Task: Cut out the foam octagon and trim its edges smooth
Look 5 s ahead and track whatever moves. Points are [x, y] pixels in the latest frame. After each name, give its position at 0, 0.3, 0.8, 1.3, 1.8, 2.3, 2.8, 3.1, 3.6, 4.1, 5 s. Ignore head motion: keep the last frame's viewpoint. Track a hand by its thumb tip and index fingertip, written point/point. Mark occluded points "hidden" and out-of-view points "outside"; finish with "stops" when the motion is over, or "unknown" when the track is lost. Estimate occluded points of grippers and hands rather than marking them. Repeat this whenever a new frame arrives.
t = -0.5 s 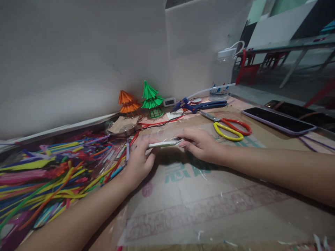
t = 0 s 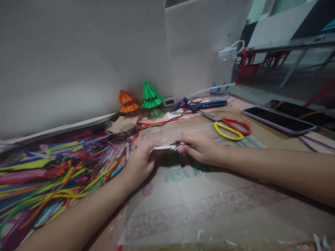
small metal snips: [177, 145] [177, 145] [177, 145] [178, 135] [178, 144] [176, 146] [177, 146] [177, 146] [179, 136] [178, 145] [176, 145]
right hand: [178, 148]/[173, 145] [178, 147]/[173, 145] [178, 147]/[173, 145] [181, 137]/[174, 135] [177, 147]/[172, 143] [177, 149]/[174, 148] [177, 149]/[174, 146] [177, 150]/[175, 147] [181, 140]/[176, 137] [177, 149]/[173, 146] [177, 148]/[174, 150]

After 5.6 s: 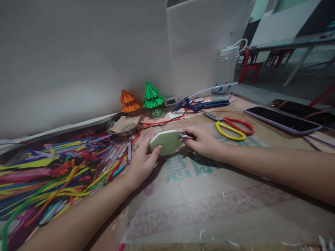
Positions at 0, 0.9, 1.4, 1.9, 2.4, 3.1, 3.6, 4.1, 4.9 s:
small metal snips: [185, 136] [186, 138] [188, 137] [183, 137] [184, 139] [181, 137] [181, 138] [183, 131] [180, 140]
left hand: [161, 146]/[161, 138] [161, 148]/[162, 141] [163, 151]/[166, 143] [159, 148]/[160, 142] [160, 147]/[160, 138] [161, 150]/[160, 143] [162, 152]/[161, 144] [160, 150]/[160, 143] [161, 153]/[164, 146]
right hand: [181, 140]/[178, 140] [185, 141]/[181, 143] [184, 138]/[180, 138] [181, 140]/[175, 136] [179, 144]/[175, 140] [182, 139]/[176, 136] [181, 140]/[176, 138] [184, 133]/[177, 131] [180, 144]/[176, 140]

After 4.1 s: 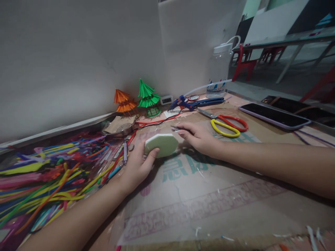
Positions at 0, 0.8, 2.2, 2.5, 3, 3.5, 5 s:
pale green foam octagon: [162, 145] [163, 148] [160, 143] [159, 142] [159, 143] [161, 144] [158, 139]
small metal snips: [178, 130] [175, 139] [175, 138] [176, 133] [175, 138] [174, 138] [179, 132]
left hand: [156, 149]/[156, 142] [157, 153]/[159, 146] [153, 147]/[157, 143] [152, 145]/[155, 141] [153, 146]/[156, 143] [154, 147]/[157, 143] [154, 143]/[151, 135]
right hand: [179, 132]/[172, 130] [175, 143]/[171, 139] [176, 141]/[172, 142] [177, 136]/[171, 134] [177, 140]/[171, 139] [177, 140]/[172, 141] [174, 138]/[173, 134]

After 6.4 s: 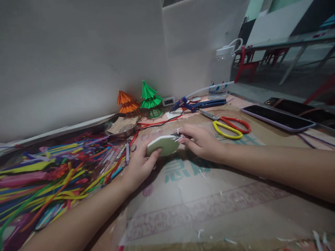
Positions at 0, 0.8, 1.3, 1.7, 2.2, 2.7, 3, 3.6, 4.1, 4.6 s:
left hand: [159, 148]/[159, 143] [159, 151]/[161, 145] [159, 152]/[162, 145] [161, 153]/[164, 147] [161, 153]/[163, 148] [161, 155]/[165, 148] [161, 153]/[164, 147] [155, 148]/[159, 145] stops
right hand: [178, 139]/[175, 137] [179, 140]/[176, 140] [178, 142]/[175, 140] [178, 143]/[174, 141] [178, 143]/[174, 141] [177, 146]/[174, 142] [179, 139]/[175, 139] [179, 143]/[175, 140] [178, 144]/[175, 142] [180, 139]/[177, 140]

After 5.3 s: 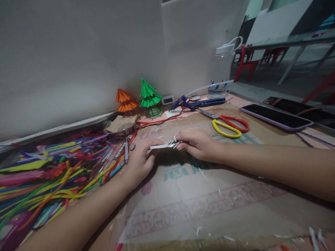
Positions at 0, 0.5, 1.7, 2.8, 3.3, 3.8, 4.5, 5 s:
pale green foam octagon: [162, 146] [162, 144] [161, 144] [162, 143] [162, 148] [162, 148] [163, 139] [163, 142]
small metal snips: [175, 143] [176, 139] [175, 140] [176, 139] [175, 145] [174, 145] [182, 130] [183, 132]
left hand: [156, 149]/[162, 145] [154, 149]/[160, 143] [154, 148]/[160, 144] [154, 148]/[160, 143] [156, 153]/[165, 144] [155, 153]/[165, 144] [157, 144]/[157, 135] [157, 145]/[159, 140]
right hand: [176, 146]/[174, 145] [178, 141]/[174, 139] [176, 144]/[174, 142] [178, 142]/[174, 139] [176, 149]/[173, 146] [176, 149]/[171, 146] [176, 136]/[175, 134] [178, 138]/[174, 133]

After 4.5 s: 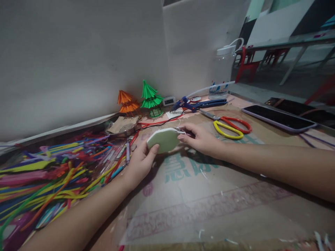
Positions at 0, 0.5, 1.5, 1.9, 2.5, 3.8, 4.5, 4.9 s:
pale green foam octagon: [164, 140] [165, 143] [163, 143] [163, 144] [163, 142] [164, 145] [165, 146] [166, 148]
small metal snips: [183, 131] [184, 133] [178, 140] [178, 140] [179, 137] [177, 141] [177, 143] [176, 146]
left hand: [158, 144]/[159, 136] [158, 146]/[161, 141] [153, 150]/[162, 143] [153, 150]/[161, 143] [154, 148]/[160, 142] [156, 150]/[163, 143] [156, 150]/[164, 144] [158, 151]/[166, 146]
right hand: [177, 137]/[176, 135] [179, 139]/[175, 134] [178, 142]/[173, 138] [178, 142]/[172, 140] [178, 141]/[177, 141] [177, 145]/[176, 144] [176, 145]/[176, 147] [175, 149]/[172, 147]

